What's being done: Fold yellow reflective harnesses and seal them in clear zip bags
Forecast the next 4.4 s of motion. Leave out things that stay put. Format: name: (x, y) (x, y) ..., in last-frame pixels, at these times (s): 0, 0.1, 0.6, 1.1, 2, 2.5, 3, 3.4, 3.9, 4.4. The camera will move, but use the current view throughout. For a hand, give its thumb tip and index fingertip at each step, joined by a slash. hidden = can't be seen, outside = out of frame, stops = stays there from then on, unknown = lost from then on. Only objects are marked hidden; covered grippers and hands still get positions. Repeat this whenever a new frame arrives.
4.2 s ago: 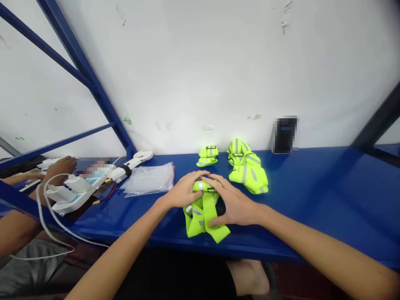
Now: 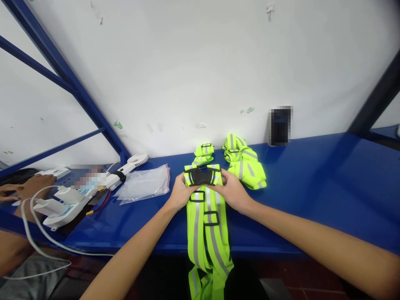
left hand: (204, 184)/(199, 172) (204, 184)/(199, 172) (203, 182)/(205, 174) (198, 178)/(202, 175) (204, 179)/(205, 172) (206, 181)/(207, 173) (208, 183)/(210, 182) (207, 182)/(211, 179) (208, 183)/(210, 179) (206, 185)/(206, 176)
right hand: (206, 184)/(208, 173) (206, 186)/(209, 167) (209, 177)/(209, 168) (213, 172)/(215, 162) (214, 175)/(217, 165) (213, 175)/(215, 165) (213, 178)/(214, 168) (217, 171)/(219, 167) (218, 177)/(208, 172) (211, 182)/(205, 180)

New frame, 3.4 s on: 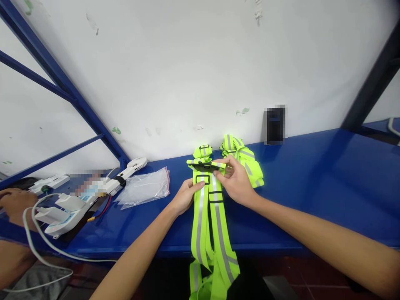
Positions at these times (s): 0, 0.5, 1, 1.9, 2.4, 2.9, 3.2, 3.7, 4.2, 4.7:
left hand: (206, 182)/(210, 180) (207, 184)/(210, 180) (205, 185)/(206, 177) (205, 187)/(208, 177) (211, 191)/(210, 180) (211, 191)/(208, 177) (212, 189)/(208, 176) (209, 187)/(205, 187) (200, 181)/(190, 162) (201, 180)/(197, 173)
right hand: (215, 172)/(218, 168) (217, 177)/(207, 174) (211, 183)/(204, 181) (212, 171)/(218, 160) (209, 180)/(210, 169) (207, 181)/(209, 173) (207, 180)/(210, 173) (208, 179)/(211, 172) (209, 177)/(212, 169) (208, 182)/(209, 173)

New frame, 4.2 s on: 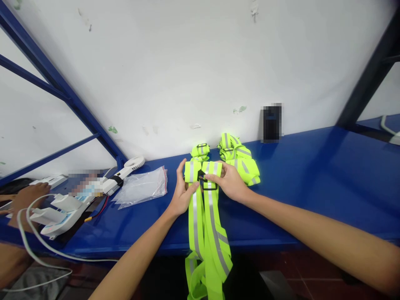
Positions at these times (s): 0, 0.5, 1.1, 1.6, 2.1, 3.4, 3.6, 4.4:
left hand: (197, 180)/(187, 161) (198, 179)/(194, 172) (203, 187)/(198, 171) (199, 182)/(195, 165) (199, 181)/(195, 169) (202, 181)/(198, 167) (201, 181)/(196, 170) (194, 181)/(187, 161)
right hand: (205, 176)/(209, 168) (205, 180)/(206, 172) (207, 175)/(207, 163) (207, 178)/(204, 163) (210, 180)/(203, 165) (214, 181)/(206, 166) (213, 179)/(204, 169) (209, 175)/(206, 161)

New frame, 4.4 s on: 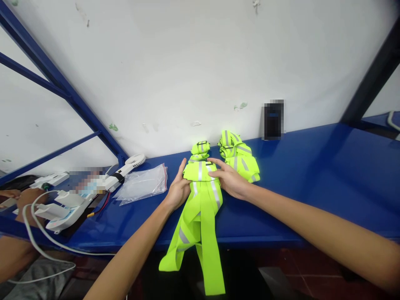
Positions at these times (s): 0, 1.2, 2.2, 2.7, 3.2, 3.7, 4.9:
yellow reflective harness: (202, 195) (200, 190) (199, 189) (190, 196) (200, 168) (201, 177) (200, 175)
left hand: (194, 178)/(186, 158) (203, 184)/(207, 177) (199, 190)/(204, 177) unknown
right hand: (208, 172)/(206, 158) (209, 176)/(209, 154) (216, 181)/(203, 166) (214, 198)/(195, 188) (214, 167)/(214, 158) (209, 178)/(206, 170) (207, 183)/(202, 162)

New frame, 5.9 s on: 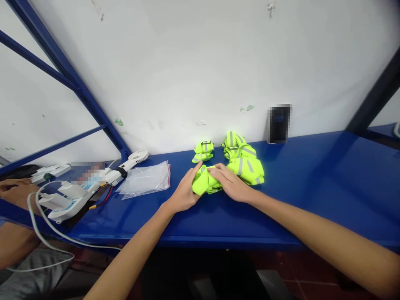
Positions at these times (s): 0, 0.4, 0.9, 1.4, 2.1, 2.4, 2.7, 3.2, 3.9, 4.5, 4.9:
yellow reflective harness: (206, 181) (203, 180) (201, 179) (203, 178) (205, 179) (206, 181) (205, 180) (205, 183) (208, 188) (207, 174) (209, 173)
left hand: (207, 190)/(201, 162) (209, 190)/(201, 162) (208, 190)/(198, 179) (210, 190)/(207, 175) (210, 192)/(204, 165) (208, 191)/(207, 167) (208, 191)/(206, 169) (205, 189)/(206, 183) (198, 190)/(204, 184) (190, 175)/(186, 159) (195, 174)/(197, 162)
right hand: (212, 172)/(203, 172) (212, 176)/(202, 164) (205, 190)/(197, 167) (208, 181)/(203, 162) (213, 175)/(202, 164) (211, 176)/(205, 167) (209, 184)/(205, 170) (209, 179)/(204, 167) (212, 171)/(206, 168) (216, 170)/(216, 156) (216, 167)/(216, 156)

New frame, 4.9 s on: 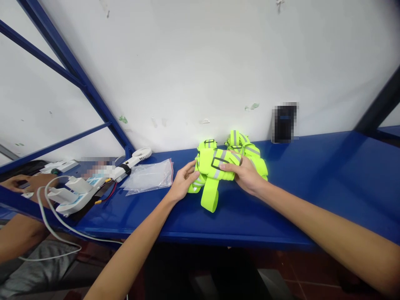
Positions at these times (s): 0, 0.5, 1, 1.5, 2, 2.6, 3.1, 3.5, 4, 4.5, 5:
yellow reflective harness: (212, 171) (212, 171) (211, 172) (209, 176) (207, 179) (209, 178) (212, 175) (211, 178) (211, 185) (212, 187) (213, 189)
left hand: (199, 172)/(200, 160) (207, 179)/(210, 174) (209, 181)/(212, 170) (199, 173)/(202, 159) (203, 177)/(197, 158) (201, 174)/(203, 161) (205, 188)/(203, 162) (208, 177)/(208, 170) (202, 172)/(203, 165) (202, 172)/(204, 180) (202, 174)/(210, 175)
right hand: (220, 165)/(220, 154) (217, 166)/(217, 157) (216, 172)/(215, 161) (223, 181)/(212, 180) (220, 196)/(200, 178) (214, 189)/(204, 176) (220, 172)/(210, 169) (219, 174)/(210, 174) (216, 172)/(215, 182) (216, 171)/(211, 177) (205, 183)/(208, 179)

